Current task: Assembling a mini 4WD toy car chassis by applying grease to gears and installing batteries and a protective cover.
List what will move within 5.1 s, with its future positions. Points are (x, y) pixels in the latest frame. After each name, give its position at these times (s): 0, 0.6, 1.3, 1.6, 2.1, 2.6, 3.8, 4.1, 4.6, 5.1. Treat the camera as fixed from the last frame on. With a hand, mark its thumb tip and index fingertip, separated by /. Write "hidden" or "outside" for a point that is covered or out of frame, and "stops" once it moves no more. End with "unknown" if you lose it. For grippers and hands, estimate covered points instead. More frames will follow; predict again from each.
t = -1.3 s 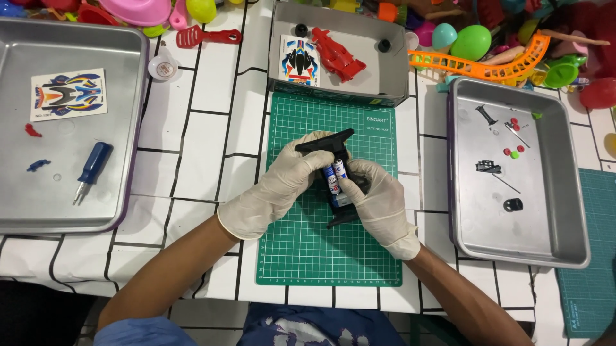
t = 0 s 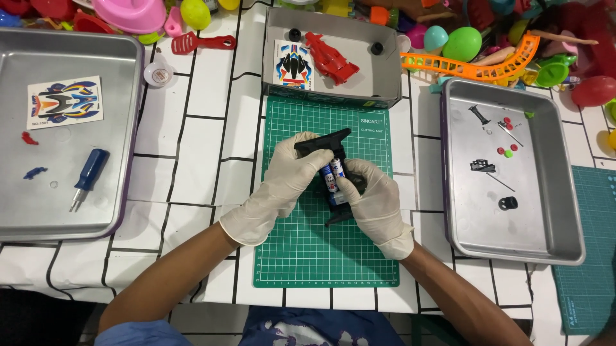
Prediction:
black toy car chassis with batteries: (333, 178) (330, 177) (333, 177) (332, 176) (331, 176) (328, 181) (314, 183) stops
left hand: (330, 154)/(330, 149) (333, 158)/(330, 142) (345, 165)/(345, 141) (350, 150)/(332, 136) (340, 154)/(329, 144) (332, 163)/(323, 154) (320, 162)/(317, 149) stops
right hand: (332, 176)/(341, 169) (332, 175)/(342, 167) (334, 175)/(343, 165) (333, 174)/(342, 165) (331, 176)/(343, 165) (319, 177)/(331, 172) (326, 201)/(319, 181) (325, 199)/(320, 179) (323, 199)/(318, 174) (332, 188)/(319, 175)

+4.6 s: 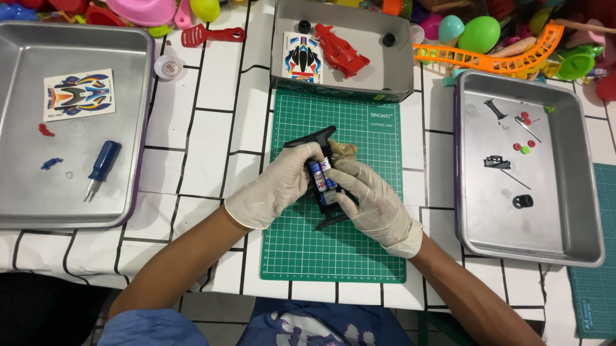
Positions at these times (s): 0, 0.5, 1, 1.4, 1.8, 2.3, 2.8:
left hand: (329, 158)/(325, 145) (328, 158)/(325, 144) (329, 158)/(325, 145) (333, 158)/(328, 142) (331, 158)/(345, 145) (333, 134)/(350, 142) (326, 123)/(356, 150)
right hand: (331, 195)/(326, 169) (340, 184)/(327, 171) (346, 183)/(337, 162) (385, 161)/(366, 150) (400, 148)/(392, 154) (417, 157)/(403, 178) (440, 191)/(427, 222)

